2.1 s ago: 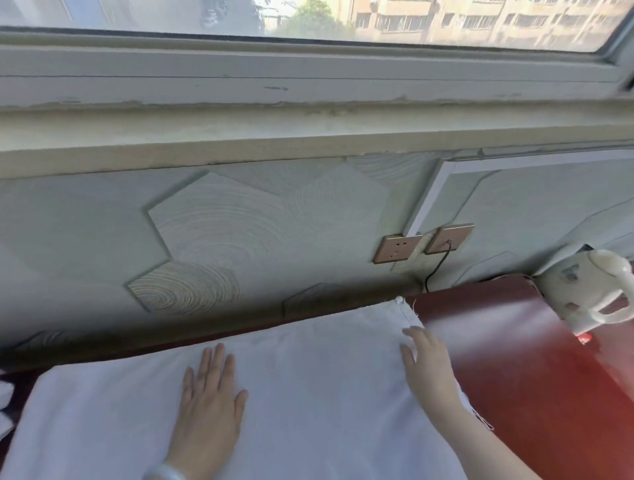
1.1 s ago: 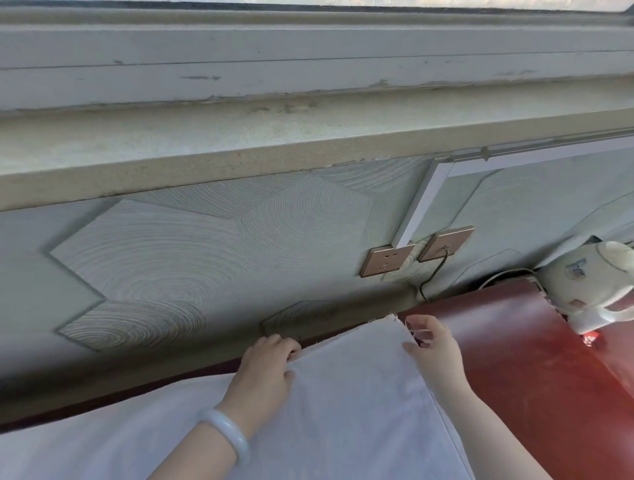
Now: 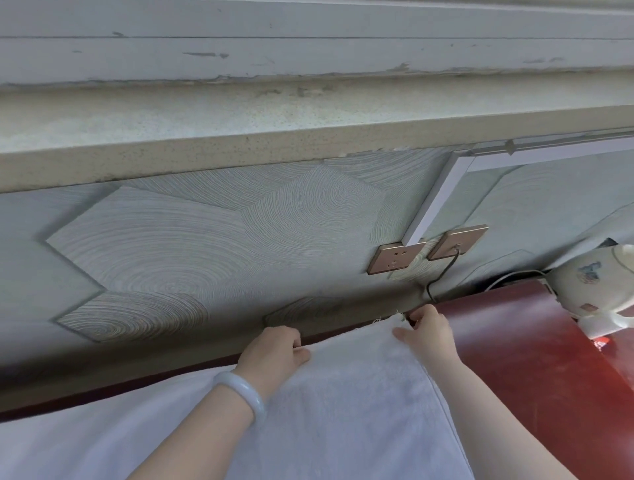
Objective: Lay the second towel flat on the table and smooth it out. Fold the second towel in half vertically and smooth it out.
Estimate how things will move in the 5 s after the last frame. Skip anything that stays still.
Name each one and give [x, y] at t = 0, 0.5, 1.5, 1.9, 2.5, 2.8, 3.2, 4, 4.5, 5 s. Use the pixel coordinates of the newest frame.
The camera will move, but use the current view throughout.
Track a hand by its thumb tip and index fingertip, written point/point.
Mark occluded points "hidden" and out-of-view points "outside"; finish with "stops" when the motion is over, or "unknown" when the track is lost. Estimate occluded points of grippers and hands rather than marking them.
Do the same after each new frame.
white towel: [277, 431] [267, 429] [235, 479] outside outside outside [228, 474] [229, 469] outside outside
left hand: [309, 344]/[294, 356] [278, 356]/[259, 354] [187, 436]/[169, 407] [110, 478]/[108, 437] outside outside/[131, 462] [92, 441]/[95, 416] [44, 389]/[14, 392] outside outside
right hand: [397, 329]/[412, 322] [406, 317]/[419, 316] [263, 418]/[269, 378] [252, 415]/[267, 376] outside/[236, 430] [218, 463]/[238, 413] [289, 389]/[284, 364] [344, 317]/[347, 301] [415, 393]/[405, 395] [401, 476]/[402, 477]

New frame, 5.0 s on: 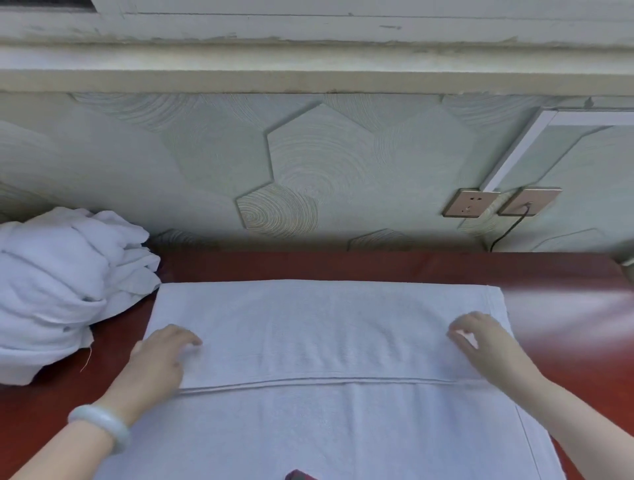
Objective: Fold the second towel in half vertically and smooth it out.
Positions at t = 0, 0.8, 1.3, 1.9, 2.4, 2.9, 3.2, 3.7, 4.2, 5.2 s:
white towel: [332, 386] [335, 332] [337, 341] [340, 365] [330, 418] [331, 430] [332, 440] [335, 383] [344, 351] [334, 372]
left hand: [175, 362]/[207, 338] [280, 285]/[267, 257] [240, 304]/[242, 308] [214, 288]/[204, 297] [176, 420]/[187, 418] outside outside [245, 402]/[224, 363] [178, 387]/[155, 367] [108, 474]/[127, 453]
right hand: [449, 336]/[450, 337] [388, 273]/[404, 251] [427, 304]/[424, 307] [457, 285]/[483, 301] [484, 439]/[477, 443] outside [469, 473]/[490, 453] [386, 389]/[404, 353] [344, 420]/[339, 396] [395, 455]/[357, 429]

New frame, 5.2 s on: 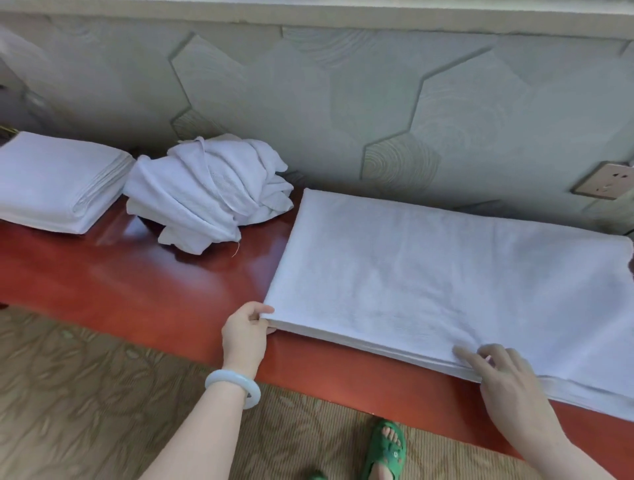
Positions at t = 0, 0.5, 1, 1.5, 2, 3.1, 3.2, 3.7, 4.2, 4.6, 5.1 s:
white towel: [456, 292] [458, 297] [449, 293] [430, 296] [429, 292] [438, 291] [450, 294] [446, 293] [416, 273] [367, 277] [362, 266]
left hand: [258, 326]/[274, 313] [263, 322]/[268, 316] [371, 316]/[361, 281] [459, 331]/[458, 295] [516, 343]/[507, 309] [451, 323]/[443, 295] [389, 309]/[379, 282] [311, 314]/[302, 287] [300, 295]/[291, 276] [300, 288]/[289, 263] [298, 288]/[285, 262]
right hand: [498, 385]/[464, 352] [496, 394]/[462, 361] [437, 329]/[451, 299] [618, 410]/[603, 391] [631, 396]/outside [532, 348]/[544, 322] [562, 357]/[583, 335] [394, 309]/[395, 281] [387, 306]/[387, 285] [329, 190]/[329, 187] [305, 182]/[314, 187]

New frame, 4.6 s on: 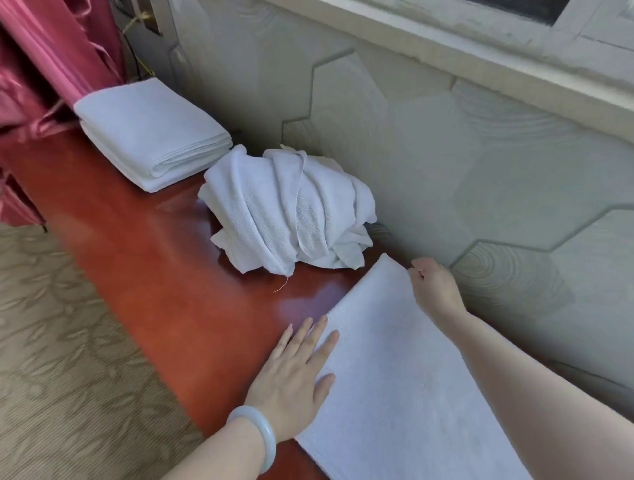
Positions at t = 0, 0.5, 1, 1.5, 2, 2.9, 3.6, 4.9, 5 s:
white towel: [416, 406] [415, 387] [412, 392] [461, 415] outside [498, 447] [496, 429] [503, 436] [505, 438]
left hand: [329, 374]/[330, 334] [328, 373]/[327, 331] [328, 373]/[327, 330] [327, 374]/[326, 333] [368, 395]/[372, 356] [461, 342]/[450, 305] [627, 474]/[627, 437] outside/[631, 458] outside/[628, 456]
right hand: [414, 271]/[414, 265] [387, 244]/[397, 256] [365, 266]/[378, 256] [333, 320]/[349, 289] [405, 413]/[428, 383] [470, 354]/[472, 343] outside outside outside

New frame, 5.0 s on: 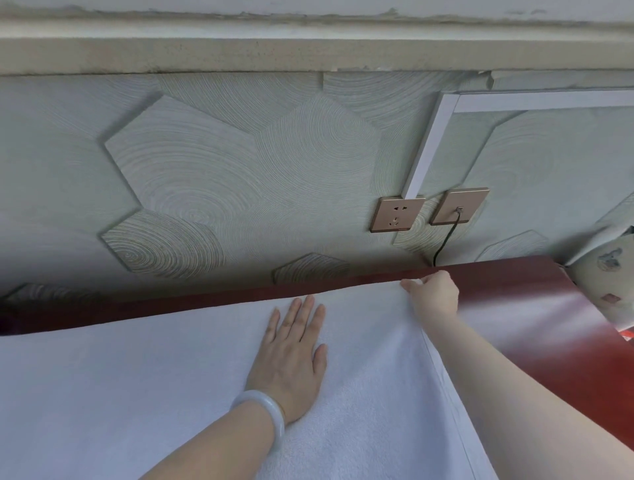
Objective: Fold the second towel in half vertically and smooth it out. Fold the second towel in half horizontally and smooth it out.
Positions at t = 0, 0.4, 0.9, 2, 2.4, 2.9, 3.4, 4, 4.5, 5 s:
white towel: [238, 386] [234, 388] [259, 453] [239, 474] [196, 474] outside outside outside outside outside
left hand: [319, 344]/[316, 310] [320, 344]/[316, 307] [320, 338]/[318, 303] outside outside/[391, 461] outside outside outside/[88, 461] outside/[243, 408] [232, 472]/[237, 404]
right hand: [404, 281]/[420, 283] [385, 299]/[401, 272] [413, 411]/[421, 362] outside outside/[495, 467] outside/[358, 432] outside/[284, 460] [381, 470]/[397, 416] [475, 476]/[504, 441] [398, 460]/[374, 427]

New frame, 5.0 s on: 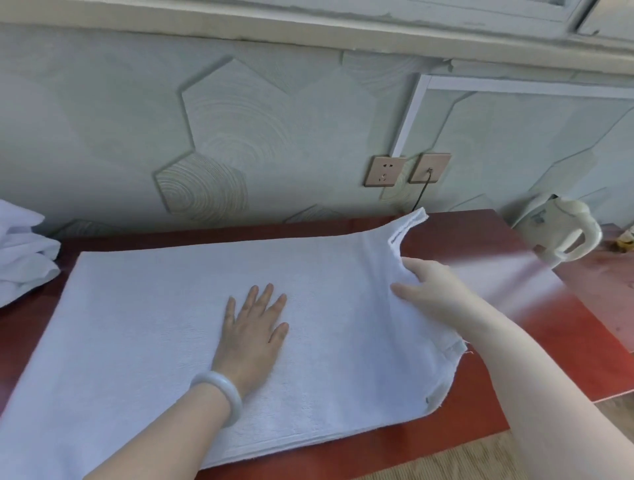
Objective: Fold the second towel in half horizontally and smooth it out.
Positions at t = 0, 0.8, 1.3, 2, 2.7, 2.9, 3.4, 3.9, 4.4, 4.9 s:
white towel: [238, 341] [209, 348] [205, 355] [209, 355] [201, 348] [198, 348] [208, 345] [237, 350] [264, 344] [262, 331]
left hand: [285, 318]/[280, 286] [267, 349]/[251, 340] [237, 367]/[227, 376] [240, 365]/[218, 371] [256, 332]/[258, 294] [256, 332]/[256, 294] [243, 350]/[253, 308] [262, 353]/[249, 338] [215, 315]/[209, 289] [160, 289]/[155, 294]
right hand: [397, 286]/[381, 274] [305, 229]/[294, 212] [266, 238]/[280, 243] [262, 238]/[280, 225] [272, 273]/[286, 247] [282, 300]/[302, 271] [269, 276]/[274, 249] [258, 284]/[261, 256] [267, 280]/[260, 255] [307, 311]/[287, 274]

